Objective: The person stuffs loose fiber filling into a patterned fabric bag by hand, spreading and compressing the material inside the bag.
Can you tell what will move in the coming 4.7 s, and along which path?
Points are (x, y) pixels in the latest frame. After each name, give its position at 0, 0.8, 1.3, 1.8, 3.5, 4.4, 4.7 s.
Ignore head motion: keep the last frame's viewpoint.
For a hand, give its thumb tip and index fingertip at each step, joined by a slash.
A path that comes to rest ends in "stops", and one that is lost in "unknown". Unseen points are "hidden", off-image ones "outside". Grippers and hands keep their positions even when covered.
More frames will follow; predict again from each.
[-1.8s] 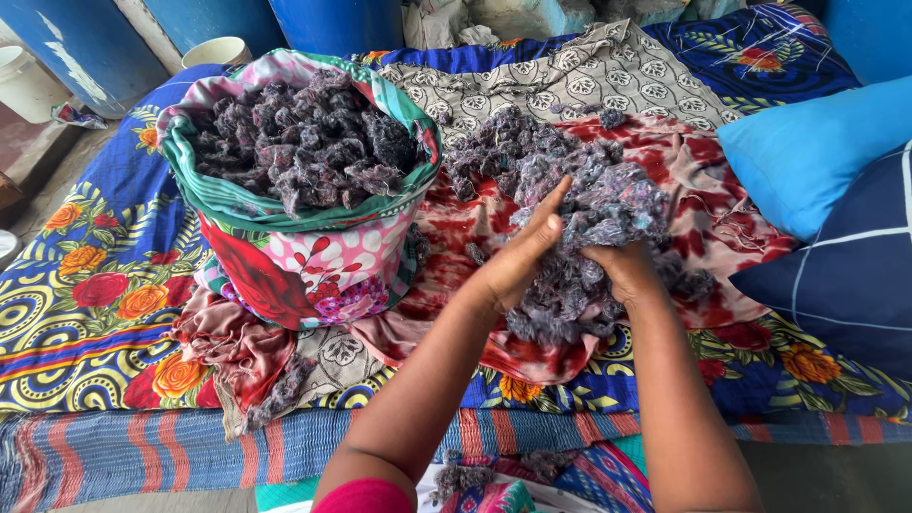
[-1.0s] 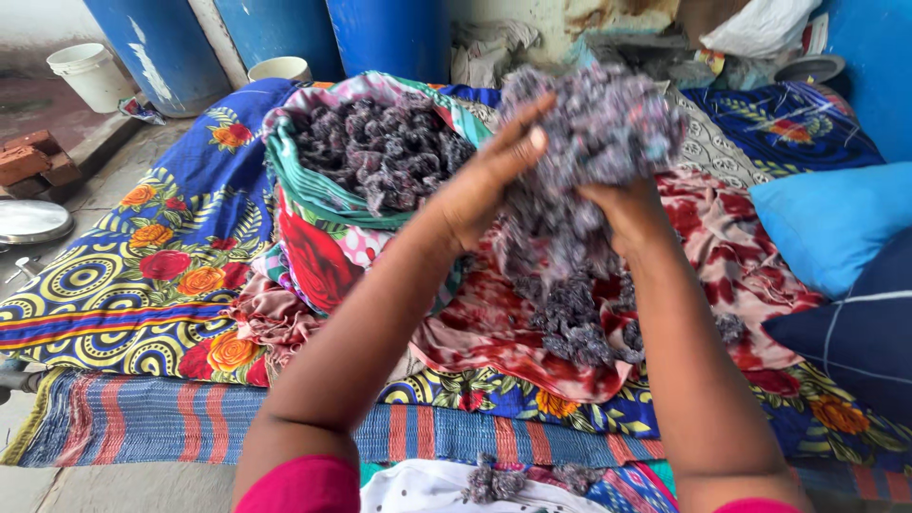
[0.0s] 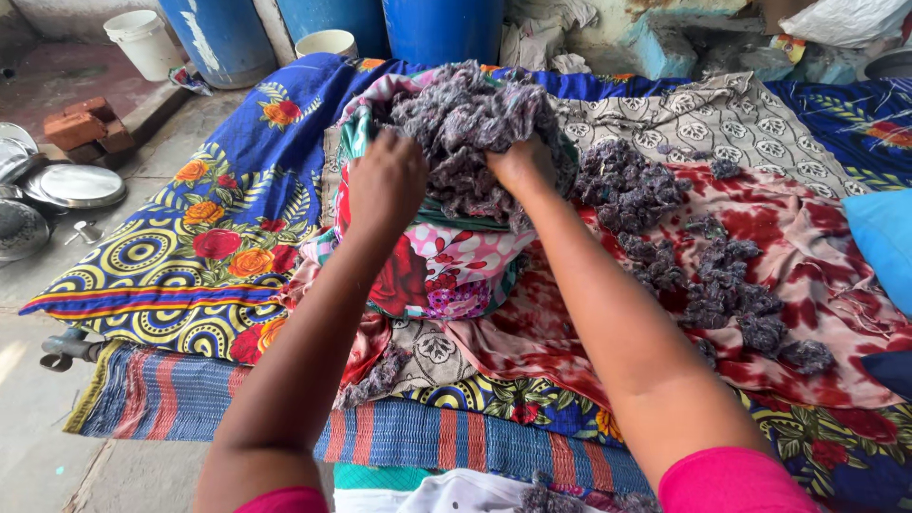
floral fabric bag with teal rim: (449, 207) (445, 212) (437, 204) (450, 220) (665, 228) (688, 223) (680, 221)
large bunch of grey-purple fiber: (467, 131) (447, 140) (444, 153) (467, 173) hidden hidden hidden
left hand: (428, 165)/(418, 159) (469, 276)/(491, 264) (451, 262)/(468, 255) (449, 255)/(462, 237) (561, 105)/(558, 109) (502, 197)/(492, 176) (496, 237)/(493, 210)
right hand: (481, 148)/(508, 132) (453, 176)/(481, 148) (473, 235)/(467, 197) (550, 166)/(562, 131) unknown

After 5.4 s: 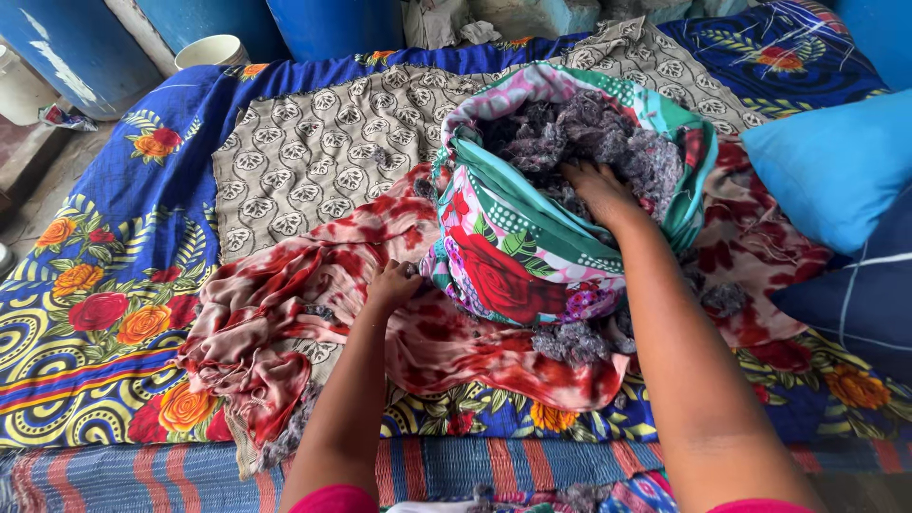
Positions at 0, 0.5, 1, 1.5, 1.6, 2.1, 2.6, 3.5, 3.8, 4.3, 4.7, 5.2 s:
floral fabric bag with teal rim: (563, 200) (565, 205) (566, 207) (587, 224) (589, 217) (535, 169) (384, 158) (366, 203) (377, 197) (374, 207) (372, 204) (383, 203)
small handful of grey-purple fiber: (409, 269) (419, 260) (564, 111) (518, 138) hidden hidden hidden hidden hidden hidden hidden hidden
medium bunch of grey-purple fiber clumps: (584, 341) (584, 341) (584, 341) (584, 341) (584, 341) (584, 341) (584, 341) (584, 341) (584, 341) (601, 290) (612, 299) (645, 311)
left hand: (426, 282)/(414, 265) (432, 280)/(425, 274) (581, 162)/(555, 105) (530, 169)/(503, 102) (497, 156)/(444, 112) (372, 29)/(380, 29) (170, 17)/(169, 9) (454, 196)/(441, 150) (469, 220)/(455, 173) (462, 231)/(443, 185) (470, 241)/(454, 194) (482, 256)/(475, 203)
right hand: (569, 184)/(559, 166) (570, 191)/(560, 173) (566, 190)/(553, 175) (674, 172)/(652, 164) (713, 150)/(750, 109) (697, 67)/(696, 37) (555, 38)/(541, 5) (503, 263)/(510, 252) (461, 314)/(487, 267) (494, 292)/(499, 269) (564, 288)/(566, 276) (554, 360)/(539, 303)

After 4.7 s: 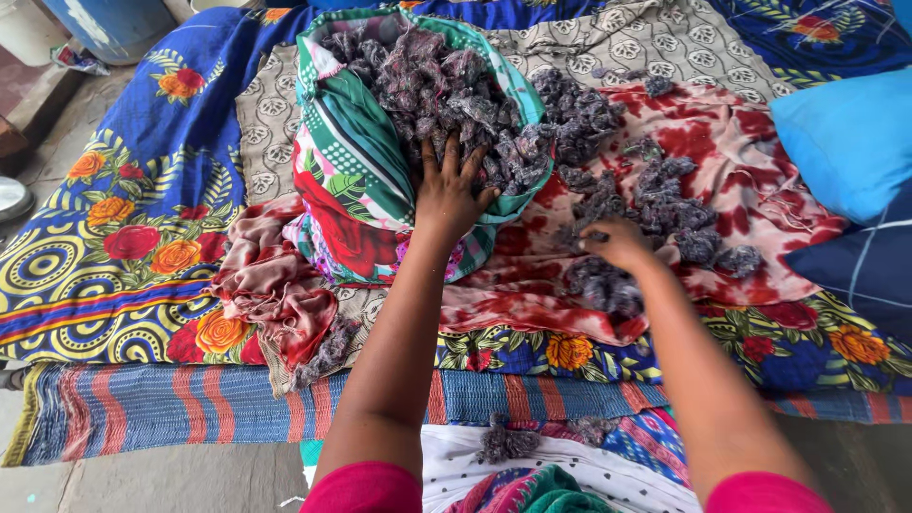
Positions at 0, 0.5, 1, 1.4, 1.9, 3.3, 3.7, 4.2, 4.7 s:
medium bunch of grey-purple fiber clumps: (634, 235) (668, 229) (661, 222) (665, 219) (659, 210) (613, 196) (606, 190) (614, 205) (606, 194)
left hand: (497, 192)/(483, 145) (508, 204)/(505, 152) (580, 236)/(582, 206) (623, 311)/(622, 259) (598, 286)/(587, 234) (594, 276)/(567, 228) (576, 270)/(554, 245) (547, 258)/(536, 236) (569, 255)/(534, 216)
right hand: (582, 247)/(584, 237) (570, 312)/(557, 258) (668, 233)/(682, 207) (682, 248)/(699, 226) (636, 268)/(638, 220) (627, 202)/(637, 193) (560, 240)/(565, 211) (598, 243)/(588, 221) (601, 231)/(598, 181)

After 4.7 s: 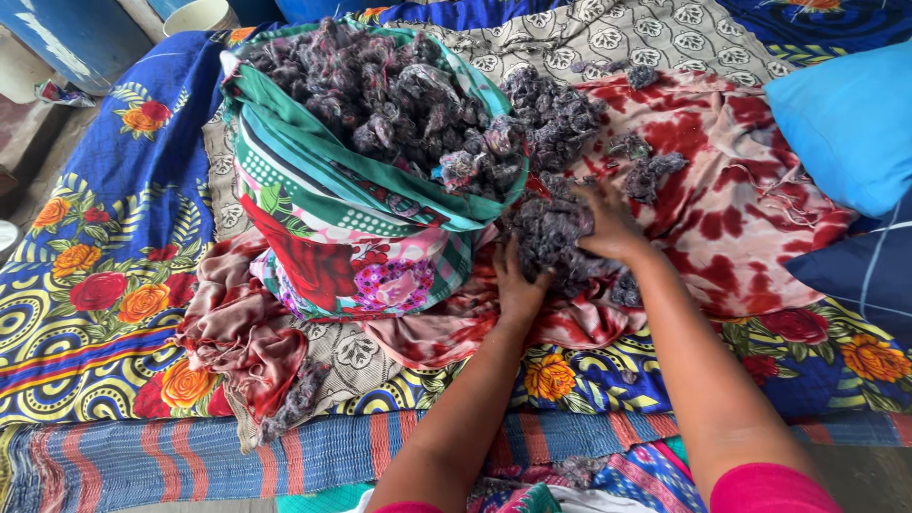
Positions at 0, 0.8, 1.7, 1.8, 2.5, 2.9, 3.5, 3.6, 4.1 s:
floral fabric bag with teal rim: (368, 175) (368, 175) (368, 175) (368, 175) (368, 175) (368, 175) (368, 175) (368, 175) (344, 218)
medium bunch of grey-purple fiber clumps: (556, 239) (553, 252) (584, 257) (586, 258) (580, 274) (582, 256) (469, 44) (406, 55) (357, 91)
left hand: (551, 272)/(512, 233) (506, 250)/(492, 235) (565, 272)/(538, 230) (568, 274)/(541, 231) (566, 263)/(548, 249) (578, 253)/(556, 235) (387, 6)/outside (321, 24)/outside (349, 207)/(345, 182)
right hand: (584, 244)/(578, 191) (525, 283)/(517, 252) (571, 279)/(573, 241) (572, 279)/(576, 241) (565, 312)/(564, 260) (587, 276)/(572, 250) (483, 89)/(460, 5) (442, 83)/outside (382, 115)/(342, 65)

